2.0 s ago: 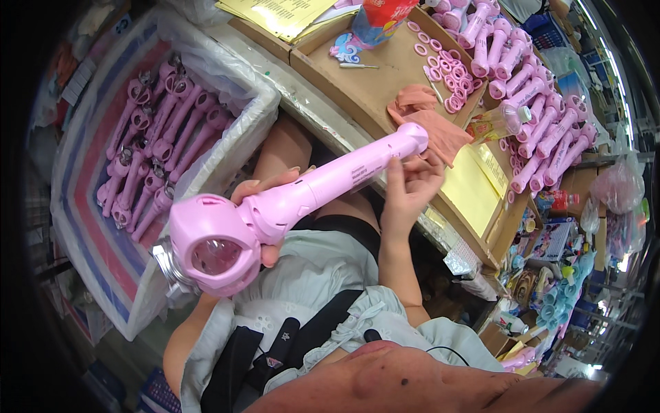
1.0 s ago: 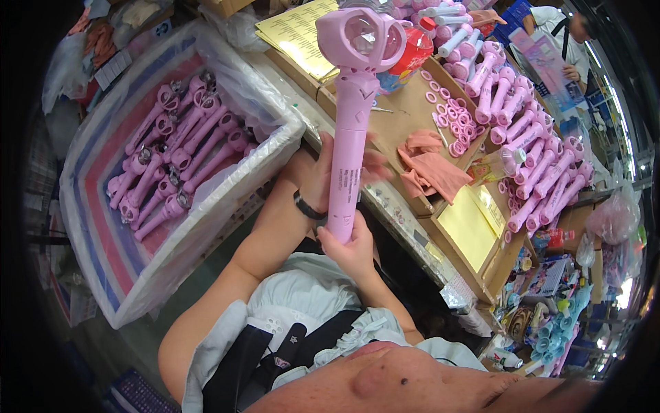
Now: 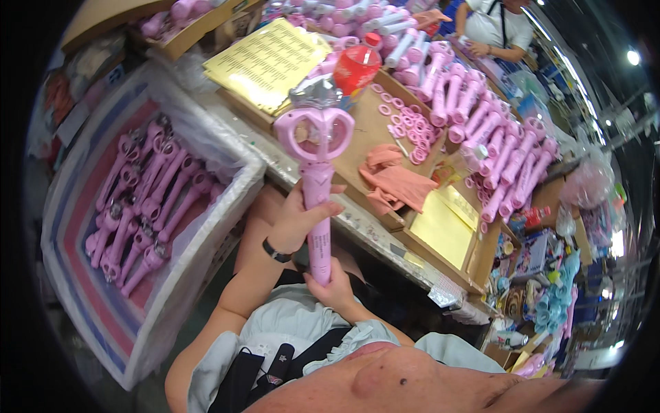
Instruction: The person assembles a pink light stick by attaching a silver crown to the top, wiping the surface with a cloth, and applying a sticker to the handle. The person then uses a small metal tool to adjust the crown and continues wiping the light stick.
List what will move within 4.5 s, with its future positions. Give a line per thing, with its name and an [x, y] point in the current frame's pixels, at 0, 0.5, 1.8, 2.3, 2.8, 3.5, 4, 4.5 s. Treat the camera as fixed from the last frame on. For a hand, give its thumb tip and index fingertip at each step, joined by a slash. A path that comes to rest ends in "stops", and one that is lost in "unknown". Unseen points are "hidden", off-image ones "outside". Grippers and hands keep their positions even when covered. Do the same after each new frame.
pink light stick with silver crown: [317, 186] [315, 187] [315, 191] [442, 92] [448, 91] hidden hidden hidden
pink light stick with silver crown: hidden hidden hidden hidden [180, 202] [198, 223] [202, 169] [337, 205]
salmon-orange cloth: [395, 182] [395, 182] [395, 182] [395, 182] [395, 182] [395, 182] [394, 176] [360, 197]
left hand: [330, 201]/[325, 175] [326, 200]/[318, 172] [293, 183]/[319, 166] [295, 209]/[303, 203] [172, 241]/[186, 230] [179, 255]/[173, 247] [233, 248]/[227, 228] [326, 264]/[316, 236]
right hand: [303, 276]/[316, 257] [304, 277]/[317, 258] [302, 285]/[313, 264] [414, 139]/[409, 137] [455, 88]/[457, 97] [415, 138]/[417, 135] [412, 151]/[409, 153] [348, 183]/[360, 174]

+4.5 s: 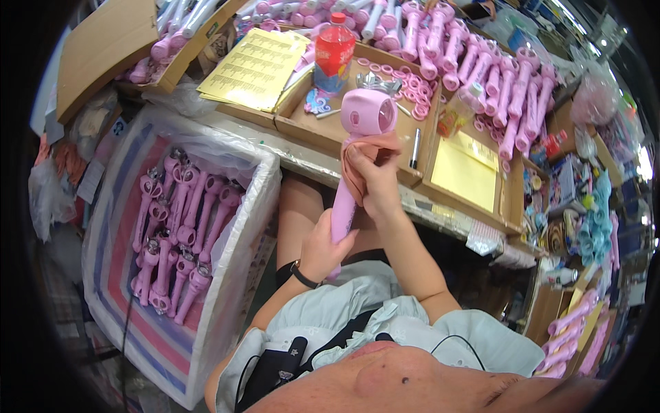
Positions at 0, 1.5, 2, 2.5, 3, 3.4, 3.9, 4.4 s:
pink light stick with silver crown: [353, 176] [285, 158] [280, 169] [269, 171] [297, 174] [347, 201] [344, 205] [346, 209]
salmon-orange cloth: [366, 157] [343, 245] [346, 257] [350, 241] [374, 204] [403, 125] [393, 147] [402, 156]
left hand: [357, 234]/[340, 209] [254, 152]/[282, 131] [235, 160]/[273, 149] [227, 172]/[268, 142] [264, 166]/[315, 186] [331, 193]/[346, 192] [319, 194]/[358, 215] [321, 194]/[361, 217]
right hand: [353, 149]/[363, 138] [356, 229]/[341, 221] [357, 226]/[327, 232] [341, 247]/[338, 235] [392, 197]/[378, 191] [387, 134]/[381, 130] [389, 140]/[372, 134] [399, 148]/[382, 140]

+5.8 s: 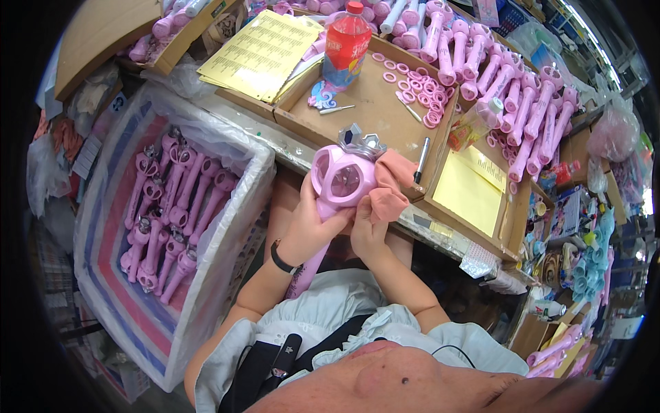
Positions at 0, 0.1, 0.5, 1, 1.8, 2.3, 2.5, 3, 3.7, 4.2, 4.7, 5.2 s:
pink light stick with silver crown: [328, 215] [332, 217] [336, 222] [334, 222] [332, 222] [327, 226] [330, 226] [330, 224] [325, 227] [322, 215] [338, 218] [343, 216]
salmon-orange cloth: [392, 184] [399, 190] [405, 196] [395, 191] [397, 194] [401, 207] [402, 210] [378, 194] [399, 179] [421, 136] stops
small metal blade: [421, 221] [421, 221] [421, 221] [421, 221] [421, 221] [421, 221] [421, 221] [421, 221] [421, 221] [421, 221] [422, 224] [423, 169]
left hand: [349, 214]/[322, 164] [329, 209]/[318, 163] [321, 200]/[348, 192] [333, 209]/[331, 168] [314, 195]/[350, 187] [299, 188]/[352, 204] [304, 194]/[353, 203] [330, 209]/[328, 171] [320, 203]/[337, 180] [322, 173]/[347, 188] [339, 179]/[361, 194] [345, 180]/[361, 189]
right hand: [362, 202]/[355, 198] [373, 205]/[360, 200] [385, 203]/[385, 181] [393, 195]/[360, 179] [381, 199]/[370, 190] [409, 215]/[384, 201] [396, 224]/[373, 210] [347, 211]/[359, 180] [402, 182]/[392, 177] [440, 197]/[446, 187] [424, 247]/[432, 237] [422, 204]/[431, 197]

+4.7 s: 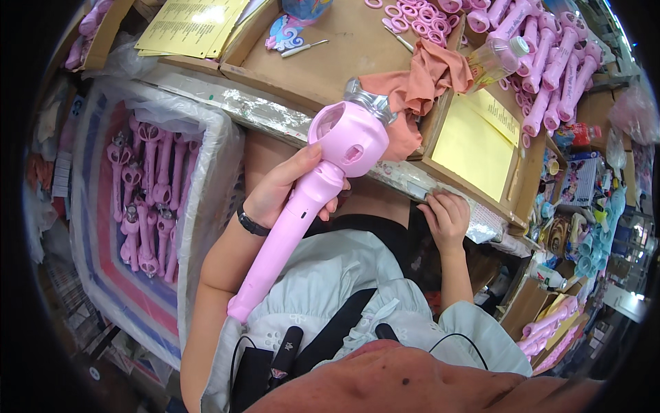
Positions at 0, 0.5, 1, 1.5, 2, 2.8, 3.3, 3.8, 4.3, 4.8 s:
small metal blade: [419, 193] [421, 151] [378, 129] [381, 124] [382, 123] [377, 127] [379, 125] [384, 122] [374, 133] [375, 129]
right hand: [423, 207]/[432, 196] [420, 170]/[432, 162] [389, 150]/[397, 139] stops

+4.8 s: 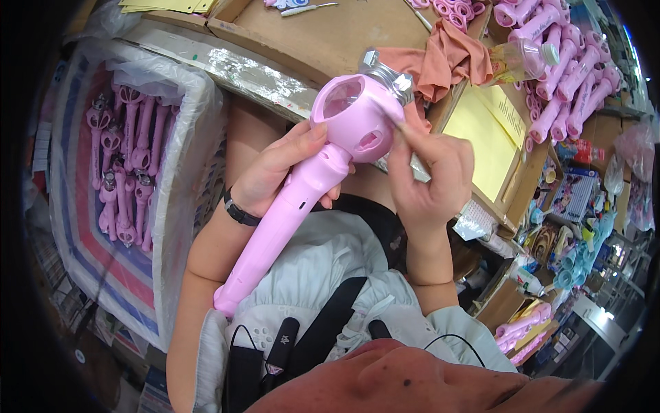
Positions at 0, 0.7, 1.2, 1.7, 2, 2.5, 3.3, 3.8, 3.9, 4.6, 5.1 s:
small metal blade: [392, 119] [398, 126] [391, 120] [391, 117] [410, 105] [391, 120] [403, 105] [403, 112] [396, 114] [400, 122] [411, 126]
right hand: [401, 140]/[409, 129] [400, 142]/[410, 129] [399, 136]/[406, 126] [400, 134]/[406, 124] [402, 133]/[410, 121] [396, 136]/[403, 125] [405, 135]/[413, 121] [405, 134]/[413, 120] [405, 135]/[414, 121] [413, 142]/[415, 126] [417, 141]/[423, 127]

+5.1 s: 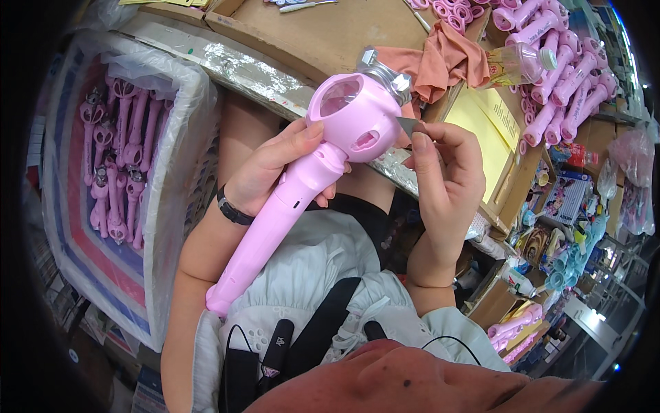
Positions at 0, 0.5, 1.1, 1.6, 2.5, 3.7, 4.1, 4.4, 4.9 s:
right hand: [414, 142]/[420, 128] [406, 139]/[414, 120] stops

